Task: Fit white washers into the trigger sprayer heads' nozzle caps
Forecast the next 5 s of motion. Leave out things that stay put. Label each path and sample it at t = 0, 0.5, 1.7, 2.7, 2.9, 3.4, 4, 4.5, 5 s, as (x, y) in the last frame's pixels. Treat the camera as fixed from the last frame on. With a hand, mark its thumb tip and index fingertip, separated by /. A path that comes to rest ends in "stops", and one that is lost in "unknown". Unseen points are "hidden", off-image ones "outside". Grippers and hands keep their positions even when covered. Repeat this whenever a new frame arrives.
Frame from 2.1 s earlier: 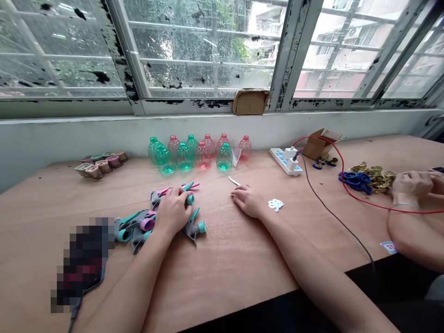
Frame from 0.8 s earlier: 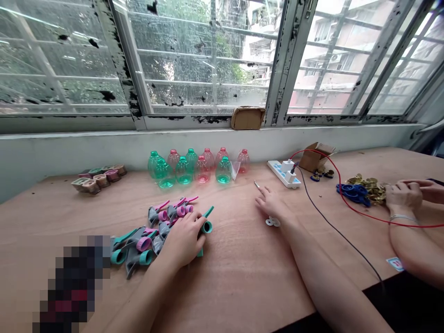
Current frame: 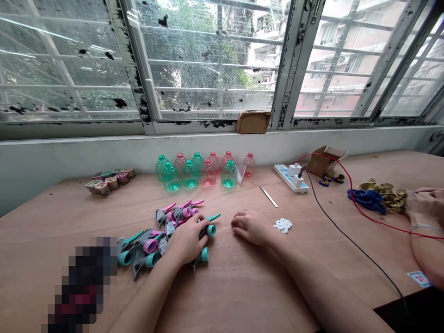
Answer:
teal and grey sprayer head: (209, 228) (209, 227) (210, 226) (211, 222) (217, 226) (218, 226) (216, 231) stops
white washer: hidden hidden (277, 221) (228, 227) (223, 231) (222, 231) hidden hidden hidden
left hand: (205, 235)/(212, 228) (206, 234)/(212, 227) (206, 233)/(212, 227) (208, 226)/(214, 218) (214, 233)/(221, 225) (216, 236)/(224, 227) (218, 237)/(222, 237) (219, 238)/(223, 235) (218, 237)/(224, 231)
right hand: (235, 230)/(232, 229) (236, 226)/(233, 226) (280, 224)/(280, 222) (227, 229)/(227, 226) (226, 234)/(224, 229) (222, 235)/(221, 233) stops

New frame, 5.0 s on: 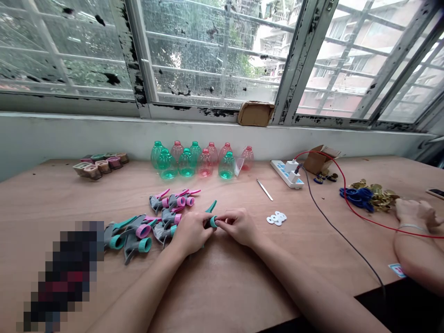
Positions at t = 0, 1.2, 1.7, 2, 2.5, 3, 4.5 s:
teal and grey sprayer head: (212, 220) (212, 220) (213, 220) (213, 219) (214, 216) (245, 194) (244, 195)
left hand: (212, 226)/(218, 221) (211, 227)/(214, 227) (210, 227)/(210, 228) (211, 227)/(212, 227) (211, 225)/(216, 218) (218, 221)/(218, 220) (209, 253)/(222, 245)
right hand: (217, 222)/(213, 222) (218, 223)/(214, 224) (217, 224)/(215, 229) (218, 224)/(214, 225) (216, 230)/(212, 214) (248, 197)/(251, 185) (225, 221)/(222, 219)

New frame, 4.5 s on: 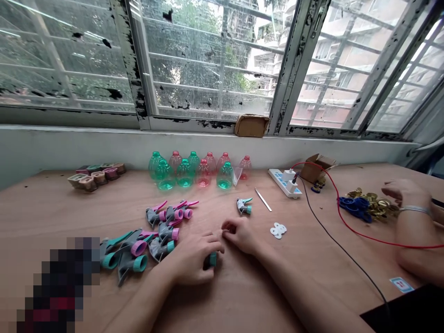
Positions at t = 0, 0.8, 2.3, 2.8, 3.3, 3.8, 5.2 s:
teal and grey sprayer head: (210, 260) (216, 234) (212, 232) (212, 233) (211, 232) (211, 232) (238, 207)
left hand: (209, 269)/(222, 260) (214, 244)/(223, 228) (215, 244)/(224, 232) (215, 242)/(224, 230) (213, 241)/(223, 229) (213, 241)/(221, 226) (194, 228)/(200, 211)
right hand: (224, 234)/(222, 232) (223, 236)/(220, 229) (217, 237)/(216, 237) (217, 236)/(214, 238) (217, 235)/(214, 236) (219, 238)/(216, 228) (266, 225)/(271, 221)

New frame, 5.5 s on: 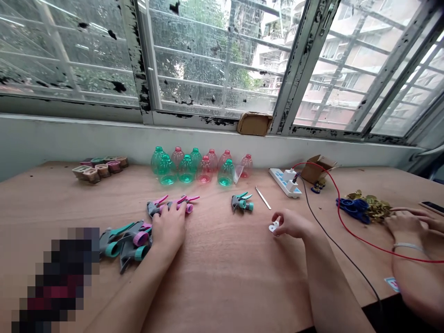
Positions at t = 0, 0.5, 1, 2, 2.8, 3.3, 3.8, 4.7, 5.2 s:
pink and grey sprayer head: (175, 206) (210, 214) (217, 233) (214, 231) stops
white washer: (276, 223) (254, 226) (225, 229) (216, 236) (216, 233) stops
left hand: (180, 215)/(185, 205) (207, 224)/(217, 216) (219, 241)/(226, 234) (216, 238)/(225, 228) (216, 240)/(224, 229) (217, 239)/(224, 233) (219, 239)/(224, 234) (217, 238)/(222, 235) (216, 237)/(219, 229)
right hand: (276, 235)/(273, 224) (261, 229)/(265, 229) (223, 230)/(226, 231) (217, 238)/(216, 233) (218, 238)/(215, 236) (219, 235)/(215, 234) (219, 234)/(219, 236) (226, 227)/(224, 230) (271, 230)/(270, 222)

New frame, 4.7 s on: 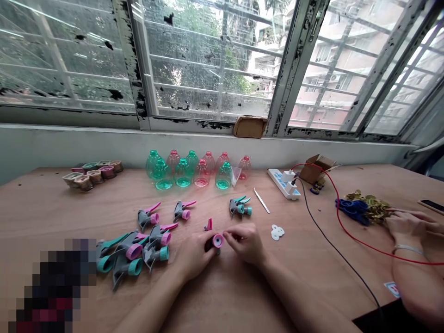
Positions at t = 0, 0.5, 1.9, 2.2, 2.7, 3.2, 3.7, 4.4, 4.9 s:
pink and grey sprayer head: (214, 238) (214, 237) (228, 211) stops
pink and grey sprayer head: (182, 211) (182, 211) (191, 208) (198, 202) (207, 225) (213, 231) (216, 235) stops
bunch of white washers: (277, 232) (277, 232) (250, 233) (254, 238) stops
left hand: (216, 247)/(221, 243) (215, 246)/(218, 237) (187, 213)/(192, 214) (197, 209)/(204, 200) (209, 231)/(212, 216) (216, 237)/(221, 230) (219, 242)/(227, 229) (217, 241)/(228, 226) (218, 242)/(228, 231)
right hand: (225, 235)/(222, 238) (271, 236)/(270, 227) (246, 242)/(241, 231) (244, 231)/(245, 230) (248, 221)/(251, 225) (227, 236)/(230, 231) (221, 235)/(225, 232) (222, 232)/(219, 231) (220, 237)/(217, 237)

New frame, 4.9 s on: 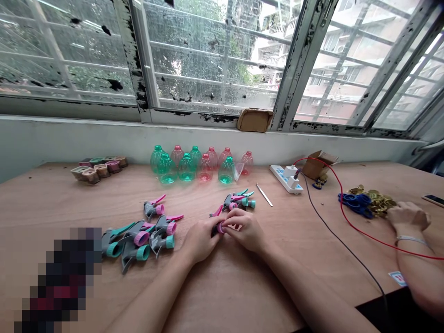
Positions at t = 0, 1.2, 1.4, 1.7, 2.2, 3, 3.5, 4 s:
pink and grey sprayer head: (218, 226) (217, 225) (217, 226) (218, 225) (214, 220) (218, 201) stops
white washer: hidden hidden hidden hidden (216, 222) (220, 201) (221, 206) (221, 206)
left hand: (221, 232)/(231, 222) (220, 233)/(231, 225) (220, 232)/(231, 224) (220, 232)/(229, 223) (216, 225)/(218, 220) (218, 204)/(222, 195) (212, 200)/(215, 191) (155, 199)/(158, 197)
right hand: (223, 227)/(220, 228) (221, 228)/(218, 228) (222, 227)/(219, 227) (221, 226)/(220, 228) (237, 215)/(238, 221) (248, 232)/(248, 224) (249, 231)/(246, 224) (252, 228)/(249, 225)

